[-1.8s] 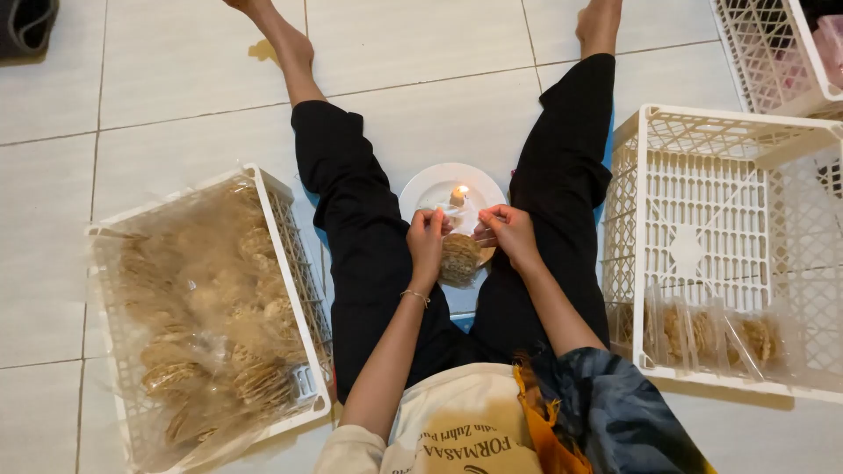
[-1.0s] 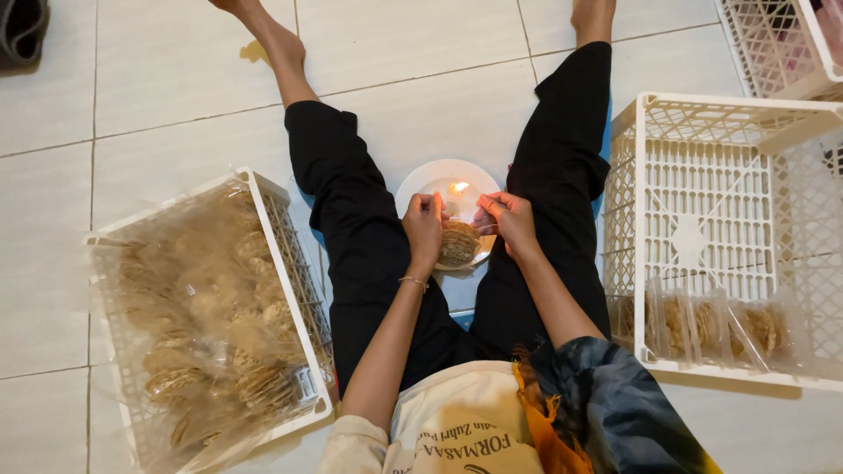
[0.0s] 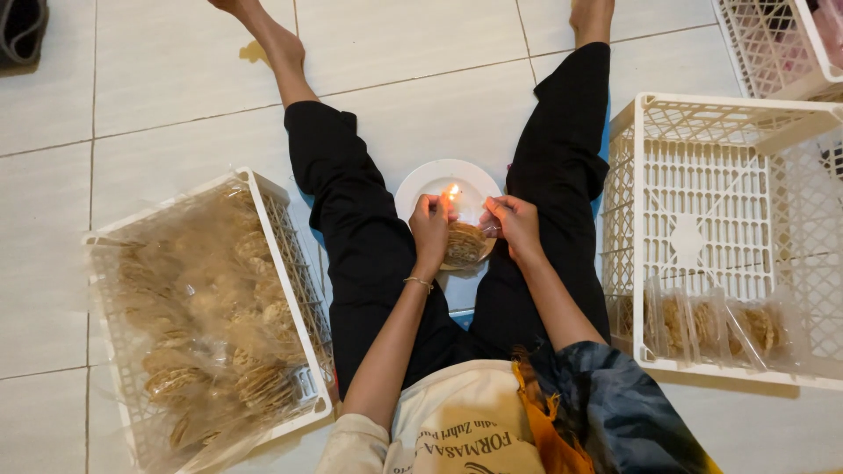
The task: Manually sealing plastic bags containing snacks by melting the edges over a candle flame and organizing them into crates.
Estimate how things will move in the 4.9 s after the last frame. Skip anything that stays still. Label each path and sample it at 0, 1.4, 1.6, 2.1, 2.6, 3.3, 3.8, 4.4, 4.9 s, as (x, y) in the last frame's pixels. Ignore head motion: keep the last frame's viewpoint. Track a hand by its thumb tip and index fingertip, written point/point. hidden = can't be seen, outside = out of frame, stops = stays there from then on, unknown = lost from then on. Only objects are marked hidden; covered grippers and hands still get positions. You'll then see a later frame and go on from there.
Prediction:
clear plastic bag of round crackers: (464, 244) (465, 265) (464, 265) (469, 263) (467, 265) (456, 264) (460, 270) (460, 275) (458, 262)
left hand: (441, 197)/(447, 205) (457, 224)/(457, 232) (460, 226)/(459, 234) (456, 226)/(458, 234) (454, 225)/(456, 233) (436, 219)/(441, 226) (452, 230)/(454, 237) (454, 235)/(455, 242) (439, 219)/(442, 225)
right hand: (489, 197)/(486, 205) (462, 224)/(460, 218) (461, 223)/(463, 221) (461, 223)/(461, 216) (461, 224)/(462, 224) (464, 231)/(463, 233) (469, 229)/(458, 217) (467, 238)/(459, 223) (472, 223)/(471, 222)

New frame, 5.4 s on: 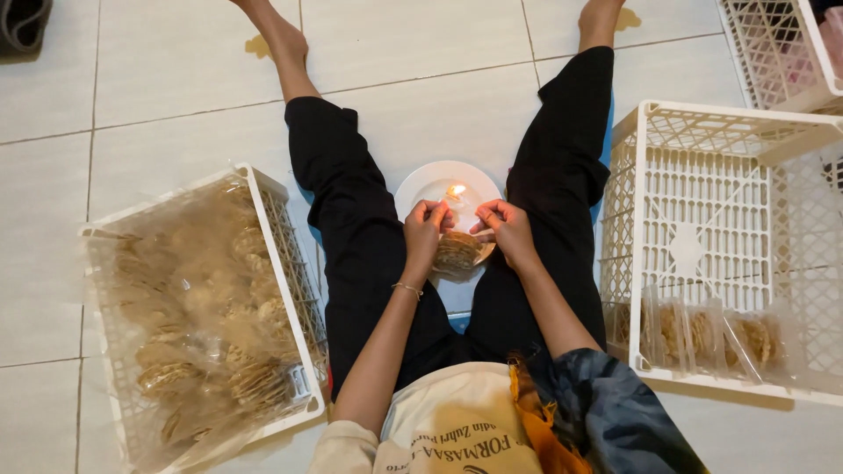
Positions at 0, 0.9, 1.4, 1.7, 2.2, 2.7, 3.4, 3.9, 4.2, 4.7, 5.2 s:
left hand: (442, 204)/(446, 210) (439, 200)/(443, 207) (439, 199)/(444, 207) (441, 200)/(445, 207) (439, 198)/(443, 206) (440, 199)/(444, 206) (439, 200)/(443, 205) (440, 202)/(443, 208) (443, 212)/(447, 221) (454, 222)/(455, 230) (461, 231)/(459, 239)
right hand: (480, 206)/(476, 212) (475, 202)/(474, 207) (474, 201)/(473, 205) (476, 204)/(475, 208) (474, 201)/(473, 207) (476, 205)/(474, 208) (473, 203)/(472, 208) (475, 206)/(473, 212) (471, 219)/(468, 219) (460, 226)/(462, 228) (459, 228)/(461, 227)

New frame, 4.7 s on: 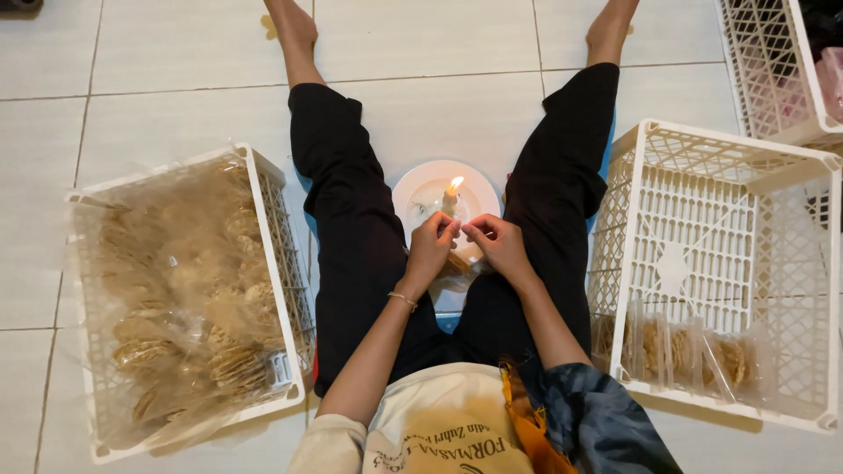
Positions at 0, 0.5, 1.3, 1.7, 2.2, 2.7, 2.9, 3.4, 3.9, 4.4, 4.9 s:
left hand: (457, 224)/(457, 232) (463, 233)/(460, 241) (466, 241)/(465, 246) (466, 241)/(465, 246) (458, 235)/(458, 240) (452, 210)/(454, 217) (451, 205)/(454, 213) stops
right hand: (463, 228)/(464, 230) (461, 231)/(463, 230) (465, 233)/(466, 233) (475, 224)/(469, 234) (480, 216)/(482, 238) (464, 224)/(460, 236) (471, 216)/(464, 226) stops

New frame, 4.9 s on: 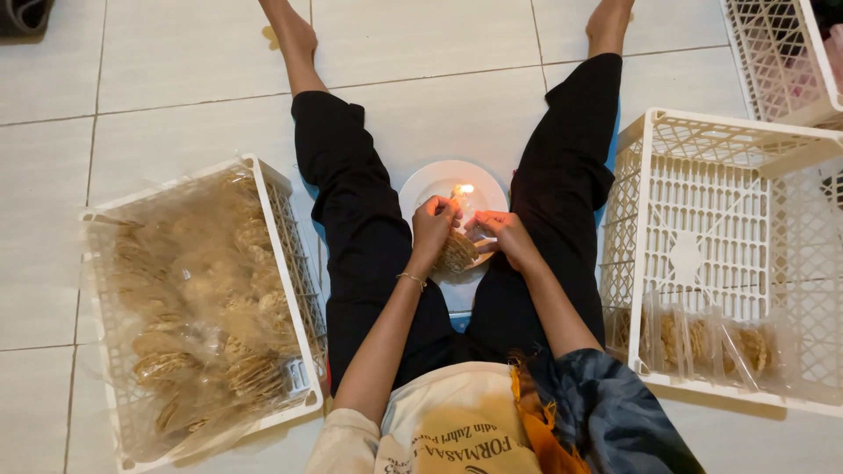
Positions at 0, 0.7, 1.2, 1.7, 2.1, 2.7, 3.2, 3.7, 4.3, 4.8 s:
clear plastic bag of round crackers: (458, 252) (463, 273) stops
left hand: (456, 203)/(458, 211) (464, 236)/(464, 243) stops
right hand: (477, 212)/(470, 225) (466, 236)/(469, 220) (468, 241)/(475, 216) (469, 236)/(476, 213) (466, 238)/(472, 213) (467, 233)/(471, 211) stops

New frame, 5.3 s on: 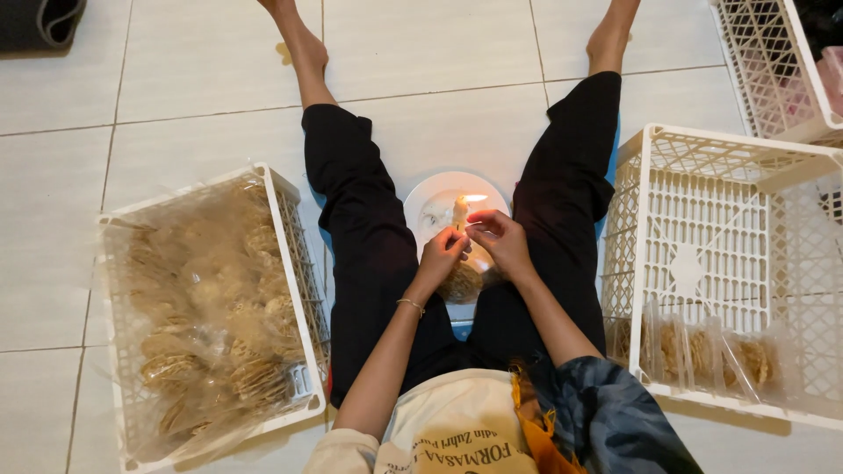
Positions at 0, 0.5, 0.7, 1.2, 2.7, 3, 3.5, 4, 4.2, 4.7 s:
right hand: (465, 234)/(471, 215) (466, 232)/(474, 212) (466, 232)/(474, 212) (465, 232)/(470, 211) (460, 229)/(460, 225) (463, 229)/(463, 222) (466, 233)/(470, 213) (469, 233)/(470, 220) (470, 232)/(470, 225) (461, 281)/(457, 267)

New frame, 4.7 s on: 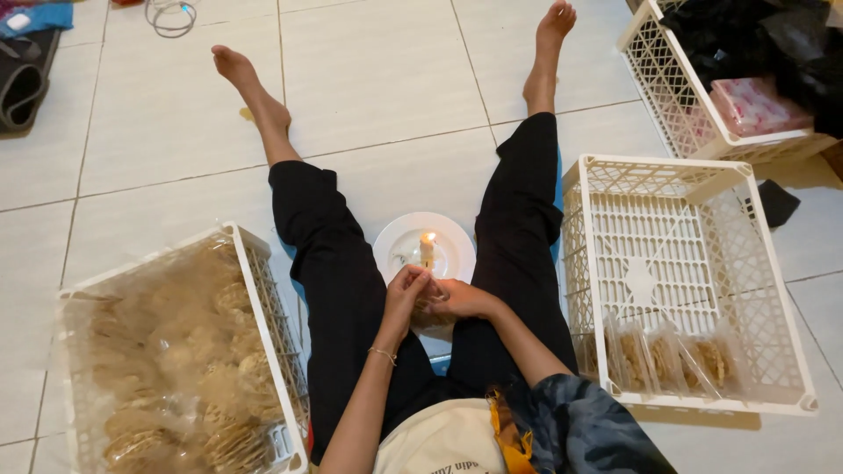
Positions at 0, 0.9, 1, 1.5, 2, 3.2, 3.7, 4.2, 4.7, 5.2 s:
clear plastic bag of round crackers: (432, 308) (437, 297) (441, 298) (506, 272) (795, 278) (786, 289) (604, 296) (625, 330) (622, 324) (623, 337)
left hand: (428, 273)/(429, 276) (442, 293)/(429, 283) (444, 294)/(432, 285) (417, 285)/(426, 287) (424, 290)/(425, 294) (426, 290)/(421, 298) (428, 291)/(428, 294) stops
right hand: (430, 314)/(425, 301) (435, 291)/(430, 268) (436, 294)/(431, 270) (510, 272)/(504, 256) (796, 286)/(820, 271) (778, 296)/(803, 275) (604, 284)/(604, 277) (610, 301)/(609, 300) (616, 247)/(598, 262) (600, 259)/(597, 263)

